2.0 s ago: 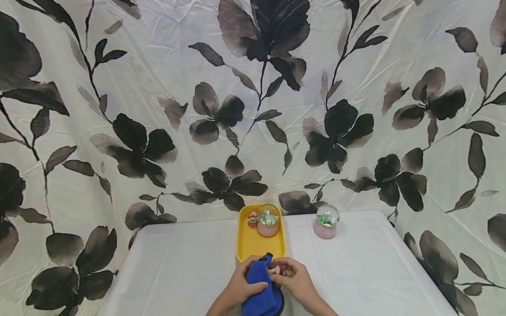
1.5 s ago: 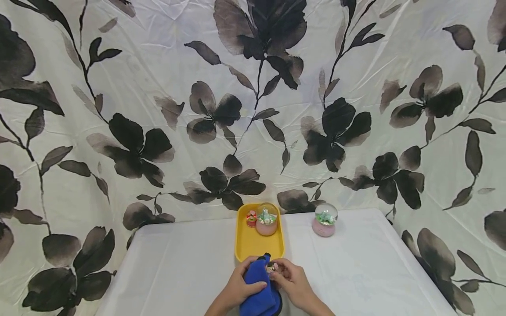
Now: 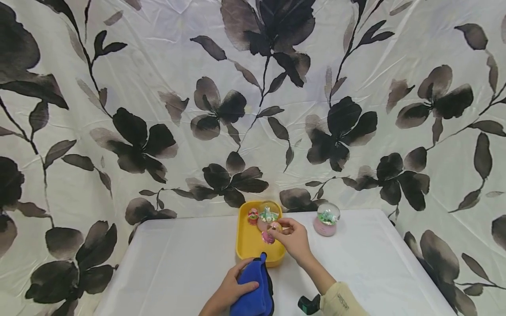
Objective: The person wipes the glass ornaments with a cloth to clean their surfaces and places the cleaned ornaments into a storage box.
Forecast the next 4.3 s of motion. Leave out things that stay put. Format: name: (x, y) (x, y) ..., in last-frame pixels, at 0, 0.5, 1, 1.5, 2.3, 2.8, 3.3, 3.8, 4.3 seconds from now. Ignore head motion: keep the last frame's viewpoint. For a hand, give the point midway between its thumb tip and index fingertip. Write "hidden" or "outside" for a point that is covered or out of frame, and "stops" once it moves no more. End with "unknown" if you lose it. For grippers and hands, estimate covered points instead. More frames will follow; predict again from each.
blue cleaning cloth: (255, 291) (252, 292) (248, 292) (246, 292) (242, 290) (236, 286) stops
small pink figurine: (271, 232) (256, 218) (250, 218) (249, 224) (249, 230) stops
left hand: (251, 266) (249, 269) (244, 270) (242, 270) (235, 269) (229, 266) stops
right hand: (265, 225) (250, 213) (242, 212) (241, 219) (240, 224) (240, 226) (241, 224) (243, 231) (254, 231)

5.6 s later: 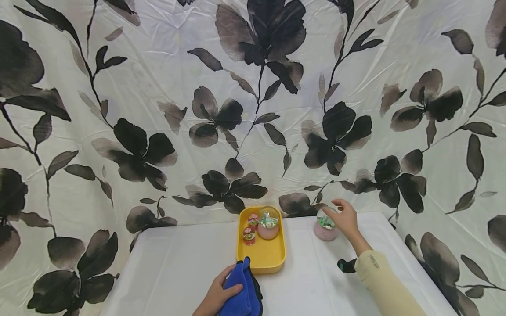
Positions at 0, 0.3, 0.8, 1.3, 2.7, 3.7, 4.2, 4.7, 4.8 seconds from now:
blue cleaning cloth: (242, 291) (242, 291) (243, 292) (247, 291) (252, 259) (255, 265) (252, 273) (250, 278) (249, 278)
snow globe with pink base: (327, 224) (327, 224) (326, 224) (327, 223) (310, 223) (279, 260) (274, 263) (270, 270) (269, 270)
left hand: (234, 270) (235, 270) (236, 272) (240, 274) (237, 234) (246, 237) (247, 247) (248, 255) (247, 256)
right hand: (319, 204) (323, 212) (320, 225) (317, 226) (306, 224) (275, 257) (269, 259) (266, 278) (268, 279)

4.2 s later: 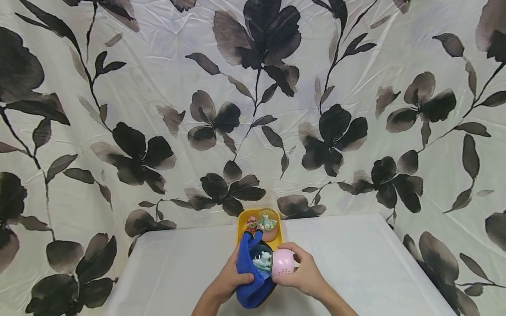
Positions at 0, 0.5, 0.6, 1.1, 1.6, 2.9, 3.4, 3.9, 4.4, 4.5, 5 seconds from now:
blue cleaning cloth: (251, 274) (249, 279) (248, 280) (254, 282) (252, 279) (258, 284) (252, 280) (248, 276) (249, 278) (249, 280) (254, 284)
snow globe with pink base: (272, 263) (268, 271) (268, 271) (275, 276) (271, 274) (278, 272) (274, 271) (264, 266) (265, 262) (267, 267) (273, 273)
left hand: (246, 249) (246, 256) (246, 257) (256, 262) (256, 268) (261, 271) (251, 262) (241, 253) (235, 246) (239, 248) (257, 264)
right hand: (267, 260) (265, 279) (266, 280) (273, 284) (270, 262) (270, 272) (273, 261) (266, 264) (261, 265) (261, 268) (269, 266)

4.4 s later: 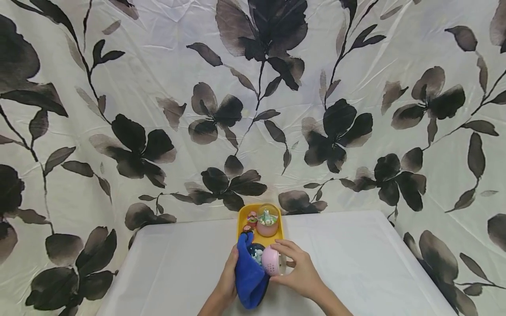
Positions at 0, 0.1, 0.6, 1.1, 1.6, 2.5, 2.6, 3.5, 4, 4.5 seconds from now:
snow globe with pink base: (266, 259) (268, 264) (274, 269) (271, 272) (265, 267) (276, 272) (275, 272) (270, 257) (274, 267) (270, 276)
left hand: (236, 242) (240, 244) (257, 260) (245, 252) (241, 250) (253, 260) (251, 258) (250, 248) (257, 262) (245, 253)
right hand: (261, 262) (262, 265) (270, 262) (270, 261) (262, 270) (273, 261) (273, 260) (268, 253) (267, 261) (269, 264)

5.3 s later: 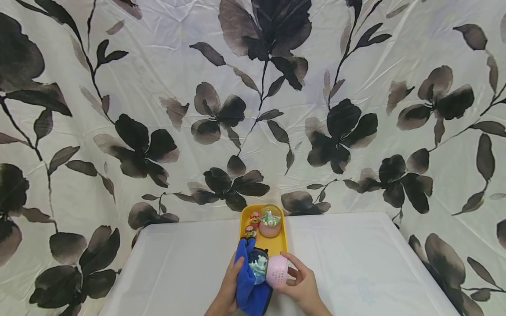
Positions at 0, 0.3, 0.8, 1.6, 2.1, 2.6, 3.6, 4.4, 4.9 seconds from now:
blue cleaning cloth: (249, 279) (251, 280) (255, 278) (255, 281) (260, 275) (262, 280) (253, 270) (261, 276) (257, 276)
snow globe with pink base: (267, 269) (267, 267) (273, 269) (278, 282) (280, 270) (282, 269) (274, 263) (280, 268) (281, 272)
left hand: (236, 248) (238, 248) (253, 256) (256, 262) (254, 254) (262, 260) (244, 240) (259, 252) (250, 248)
right hand: (270, 264) (267, 266) (269, 267) (278, 267) (282, 263) (273, 263) (275, 255) (271, 267) (280, 260)

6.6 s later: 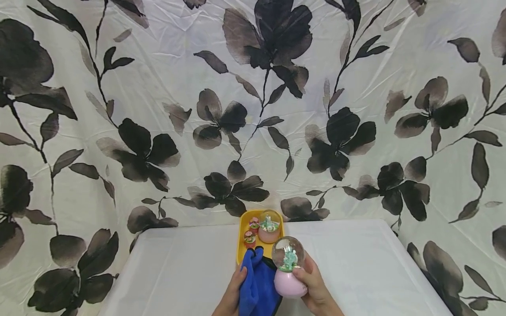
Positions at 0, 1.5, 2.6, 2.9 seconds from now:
blue cleaning cloth: (257, 284) (250, 279) stops
snow globe with pink base: (289, 267) (272, 267) (273, 266) (277, 267)
left hand: (241, 257) (244, 253) (247, 253) (253, 257)
right hand: (282, 252) (268, 263) (264, 266) (266, 268)

